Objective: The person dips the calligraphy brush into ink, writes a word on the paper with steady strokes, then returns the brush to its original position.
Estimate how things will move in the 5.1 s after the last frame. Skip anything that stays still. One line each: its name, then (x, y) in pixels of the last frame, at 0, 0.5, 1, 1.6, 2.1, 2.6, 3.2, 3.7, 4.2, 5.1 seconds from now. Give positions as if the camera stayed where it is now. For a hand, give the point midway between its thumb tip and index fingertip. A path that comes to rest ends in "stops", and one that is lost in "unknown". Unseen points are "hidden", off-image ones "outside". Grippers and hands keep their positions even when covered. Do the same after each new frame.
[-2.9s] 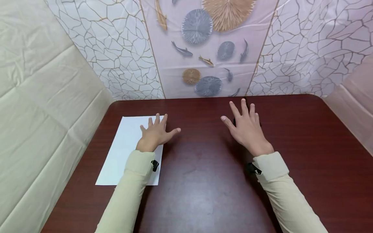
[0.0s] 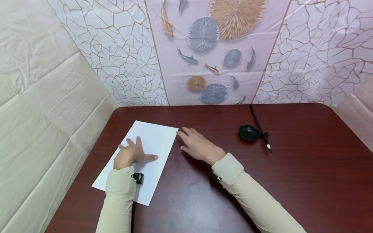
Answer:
white sheet of paper: (140, 160) (142, 160) (143, 160) (143, 160) (147, 160) (154, 160) (164, 161) (175, 163) (181, 165) (201, 163)
left hand: (151, 146) (152, 148) (155, 149) (155, 150) (160, 150) (169, 151) (177, 154) (187, 159) (192, 161) (184, 161)
right hand: (183, 139) (169, 141) (165, 143) (164, 146) (169, 147) (177, 150) (187, 155) (198, 163) (205, 169) (225, 186)

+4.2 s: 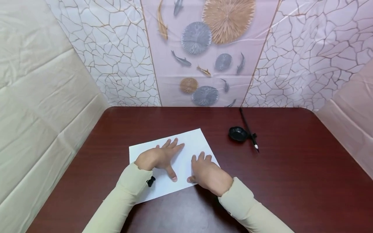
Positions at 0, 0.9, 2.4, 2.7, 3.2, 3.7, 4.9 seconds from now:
white sheet of paper: (173, 163) (191, 161) (196, 168) stops
left hand: (184, 160) (175, 160) (177, 169) (176, 168) (170, 155) unknown
right hand: (196, 168) (215, 183) (219, 166) (221, 168) (222, 169) (234, 138) (255, 125)

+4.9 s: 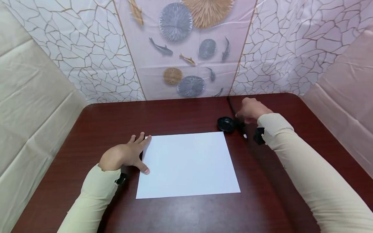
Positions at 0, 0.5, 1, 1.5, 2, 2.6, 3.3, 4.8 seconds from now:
black calligraphy brush: (237, 118) (237, 118) (237, 110) (234, 96) (238, 87) (243, 92) (242, 91) (240, 89)
right hand: (243, 115) (241, 118) (241, 112) (237, 101) (238, 94) (240, 101) (239, 99) (236, 97)

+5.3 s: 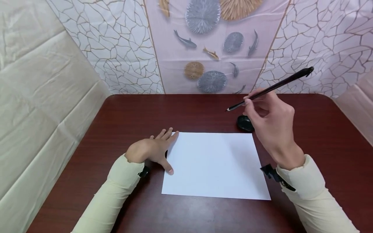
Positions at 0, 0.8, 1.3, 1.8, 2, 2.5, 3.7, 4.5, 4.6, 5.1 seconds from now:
black calligraphy brush: (268, 90) (217, 121) (207, 129) (205, 130) (204, 132) (199, 137) (202, 134) stops
right hand: (250, 98) (209, 127) (202, 135) (200, 136) (200, 137) (197, 144) (199, 139) (200, 143) (200, 143) (201, 139)

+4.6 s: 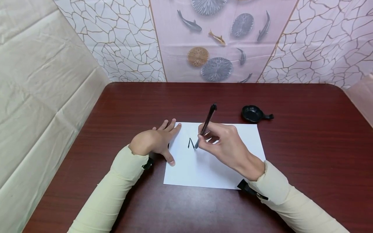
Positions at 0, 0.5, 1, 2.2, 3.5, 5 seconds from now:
black calligraphy brush: (205, 127) (208, 126) (210, 123) (218, 125) (214, 128) (233, 117)
right hand: (204, 136) (206, 132) (208, 129) (213, 130) (213, 136) (225, 123)

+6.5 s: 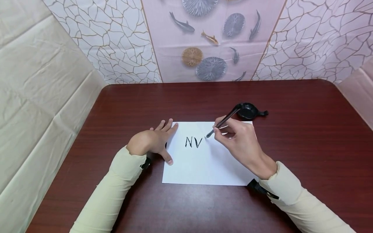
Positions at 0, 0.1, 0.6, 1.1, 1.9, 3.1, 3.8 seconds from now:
black calligraphy brush: (223, 121) (223, 122) (220, 124) (236, 113) (236, 114) (225, 121) (231, 116)
right hand: (219, 127) (219, 128) (218, 133) (227, 121) (228, 121) (222, 130) (225, 124)

